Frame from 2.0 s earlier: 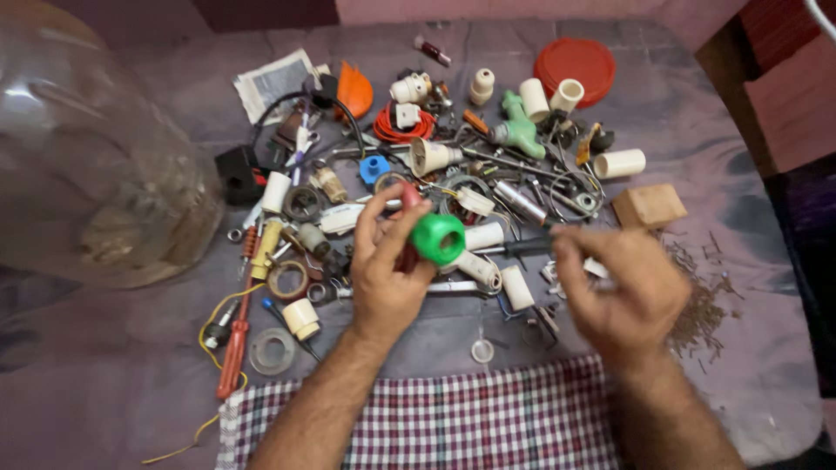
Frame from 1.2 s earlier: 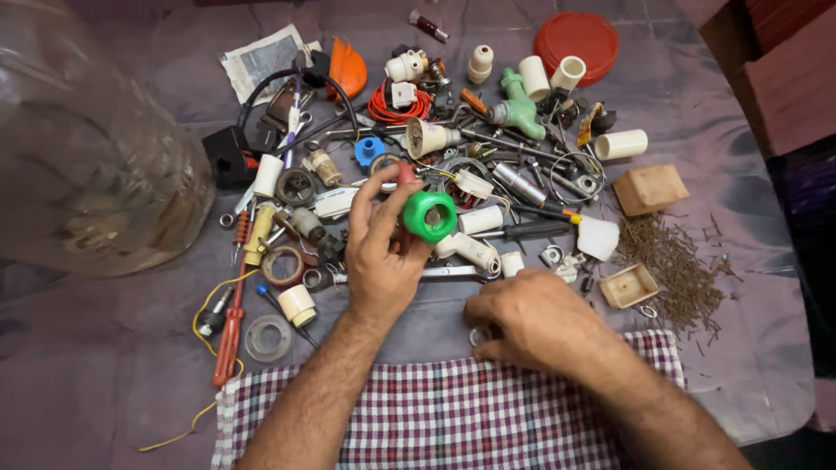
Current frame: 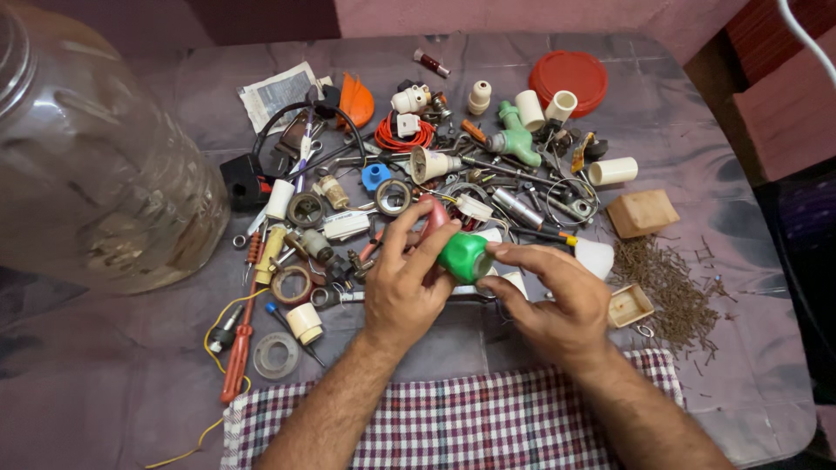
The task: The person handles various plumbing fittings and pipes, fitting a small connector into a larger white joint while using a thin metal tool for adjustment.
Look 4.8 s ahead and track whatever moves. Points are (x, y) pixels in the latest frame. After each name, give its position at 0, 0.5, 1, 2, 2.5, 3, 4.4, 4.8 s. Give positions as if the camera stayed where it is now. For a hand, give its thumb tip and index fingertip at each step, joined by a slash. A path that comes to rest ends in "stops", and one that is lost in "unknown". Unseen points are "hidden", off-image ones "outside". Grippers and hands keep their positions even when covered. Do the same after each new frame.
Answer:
red plastic tap with green knob: (452, 244) (444, 240) (444, 240) (436, 248) (466, 245) (492, 270) (447, 248) (441, 245)
small clear round cap: (482, 265) (465, 253) (455, 247) hidden hidden hidden hidden hidden
left hand: (451, 265)/(455, 223) (451, 261)/(441, 217) (460, 262)/(438, 216) (388, 234)/(420, 210) (443, 257)/(445, 229) (472, 284)/(470, 238) (395, 231)/(431, 221) (393, 233)/(433, 233)
right hand: (484, 280)/(503, 251) (467, 320)/(540, 233) (462, 309)/(538, 218) (461, 292)/(494, 216) (507, 261)/(508, 303) (528, 271)/(527, 227) (488, 320)/(489, 294) (509, 260)/(516, 244)

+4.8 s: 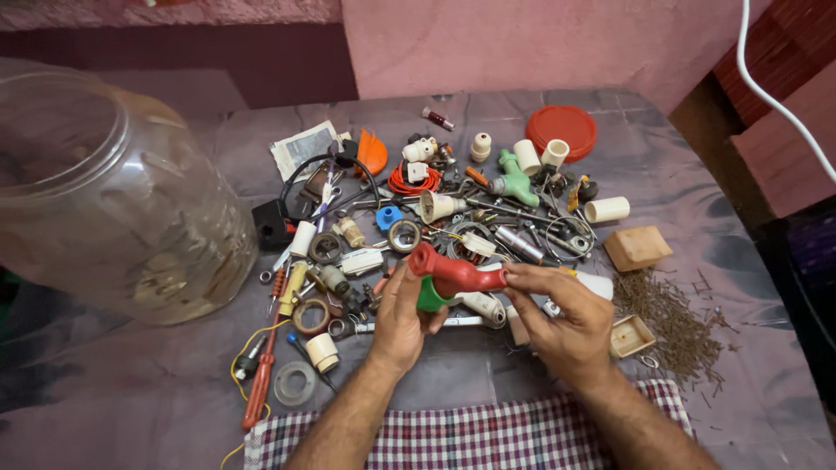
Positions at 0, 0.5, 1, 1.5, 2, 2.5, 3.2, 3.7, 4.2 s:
red plastic tap with green knob: (447, 277) (448, 281) (434, 263) (456, 277) (460, 273) (467, 303) (458, 288) (449, 271) (471, 300)
left hand: (405, 266)/(440, 267) (436, 285)/(432, 262) (408, 269)/(412, 250) (421, 276)/(437, 264) (439, 284)/(436, 257) (451, 294)/(453, 272) (436, 283)/(433, 260) (413, 273)/(427, 256) (462, 302)/(453, 271)
right hand: (507, 290)/(513, 276) (482, 347)/(492, 269) (498, 364)/(485, 289) (494, 320)/(511, 300) (497, 314)/(499, 289) (492, 314)/(489, 280) (489, 342)/(505, 298) (494, 303)/(501, 279) (483, 314)/(488, 278)

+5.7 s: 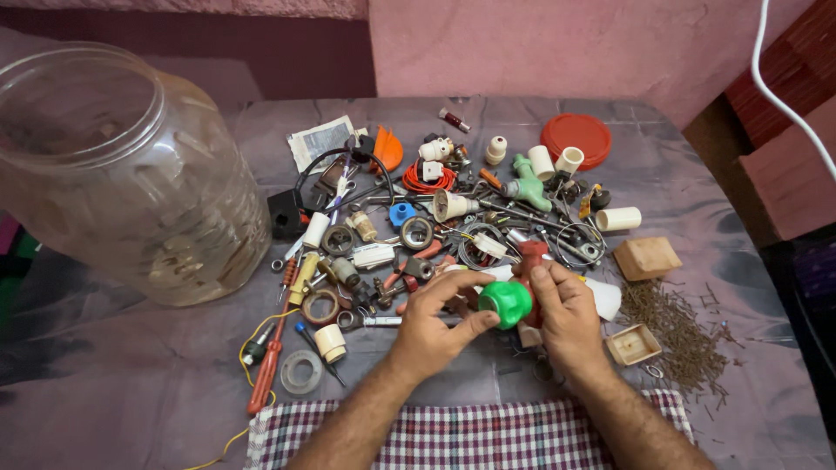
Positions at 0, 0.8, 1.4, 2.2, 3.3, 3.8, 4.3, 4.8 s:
red plastic tap with green knob: (516, 294) (512, 301) (492, 280) (488, 297) (482, 291) (474, 291) (470, 290) (466, 286)
left hand: (494, 317)/(490, 282) (498, 326)/(506, 286) (487, 312)/(483, 271) (467, 330)/(477, 256) (466, 288)/(474, 269) (459, 283)/(465, 276) (452, 277)/(462, 273) (444, 271)/(452, 265)
right hand: (540, 268)/(516, 272) (531, 281)/(514, 268) (488, 324)/(514, 251) (509, 330)/(493, 283) (499, 312)/(502, 273) (489, 318)/(488, 288) (483, 340)/(509, 260) (482, 337)/(500, 263)

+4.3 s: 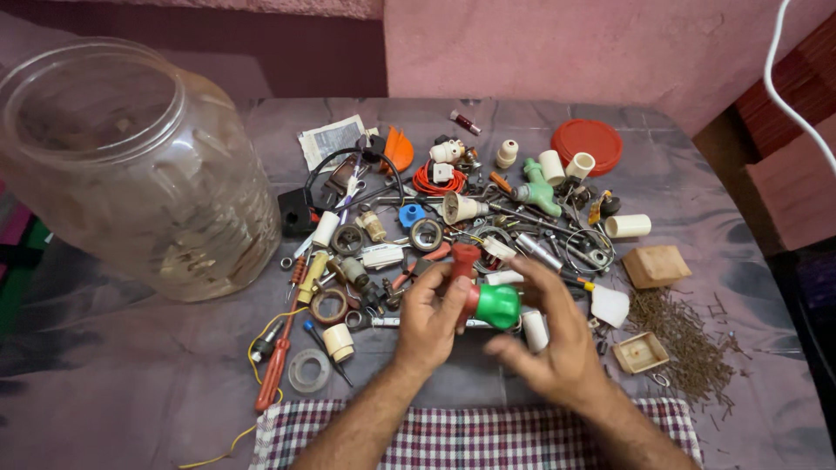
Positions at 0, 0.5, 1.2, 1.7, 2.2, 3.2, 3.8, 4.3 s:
red plastic tap with green knob: (479, 295) (475, 291) (485, 300) (479, 301) (476, 297) (543, 266) (199, 29) (254, 206)
left hand: (462, 282)/(472, 278) (454, 276)/(462, 270) (463, 281)/(474, 281) (461, 284)/(472, 282) (457, 284)/(470, 272) (425, 261)/(418, 241) (434, 274)/(428, 253) (449, 281)/(447, 268)
right hand: (492, 346)/(521, 266) (492, 342)/(512, 269) (517, 301)/(515, 271) (500, 318)/(507, 267) (487, 336)/(502, 283) (496, 331)/(524, 288) (66, 101)/outside (90, 120)/(63, 85)

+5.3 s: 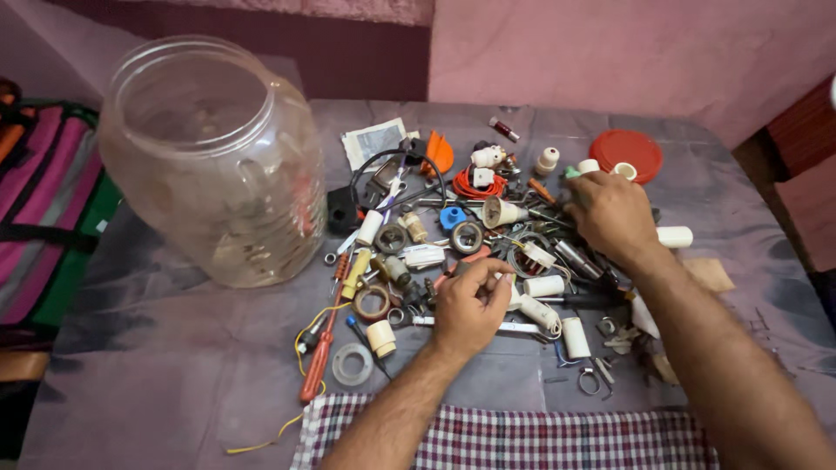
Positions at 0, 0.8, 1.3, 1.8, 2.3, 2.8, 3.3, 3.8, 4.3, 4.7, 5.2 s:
pale green plastic tap: (572, 176) (557, 279) (523, 297) (519, 309) (519, 297) (534, 315) (528, 311) (525, 312) (474, 278) stops
left hand: (507, 277)/(507, 272) (520, 284)/(515, 266) (527, 293)/(521, 264) (542, 304)/(536, 278) (541, 301)/(515, 246) (565, 328)/(556, 285) (556, 330)/(541, 285) (555, 341)/(548, 305) (506, 278)/(502, 257) (481, 267)/(493, 260) (498, 276)/(485, 262)
right hand: (568, 209)/(569, 186) (583, 310)/(587, 273) (551, 331)/(556, 302) (541, 334)/(547, 308) (543, 332)/(552, 305) (565, 320)/(560, 310) (560, 324)/(563, 297) (563, 322)/(563, 298) (594, 303)/(595, 277) (561, 311)/(564, 293) (615, 332)/(624, 326)

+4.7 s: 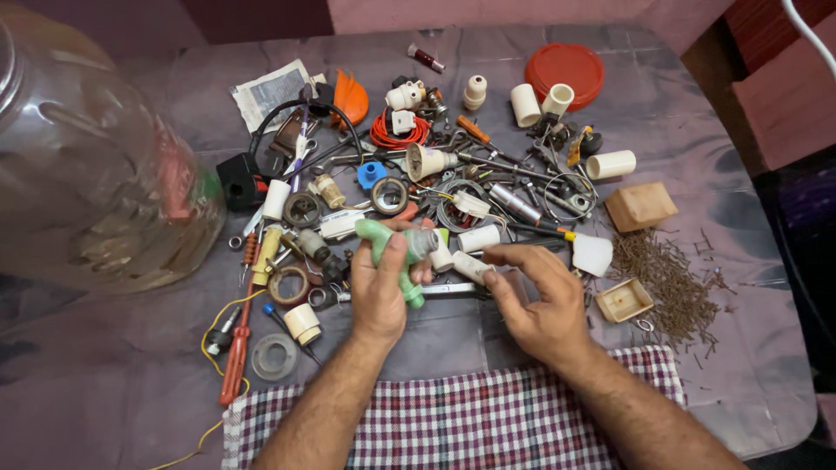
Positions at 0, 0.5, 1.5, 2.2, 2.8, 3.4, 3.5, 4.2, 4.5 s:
left hand: (396, 237)/(413, 225) (419, 243)/(406, 227) (400, 239)/(407, 224) (405, 239)/(412, 221) stops
right hand: (490, 274)/(492, 253) (546, 293)/(553, 288) (484, 312)/(484, 292) (481, 290)/(480, 265) (583, 225)/(581, 213) (550, 206)/(549, 194) (523, 224)/(521, 212) (562, 211)/(571, 197) (556, 193)/(561, 178)

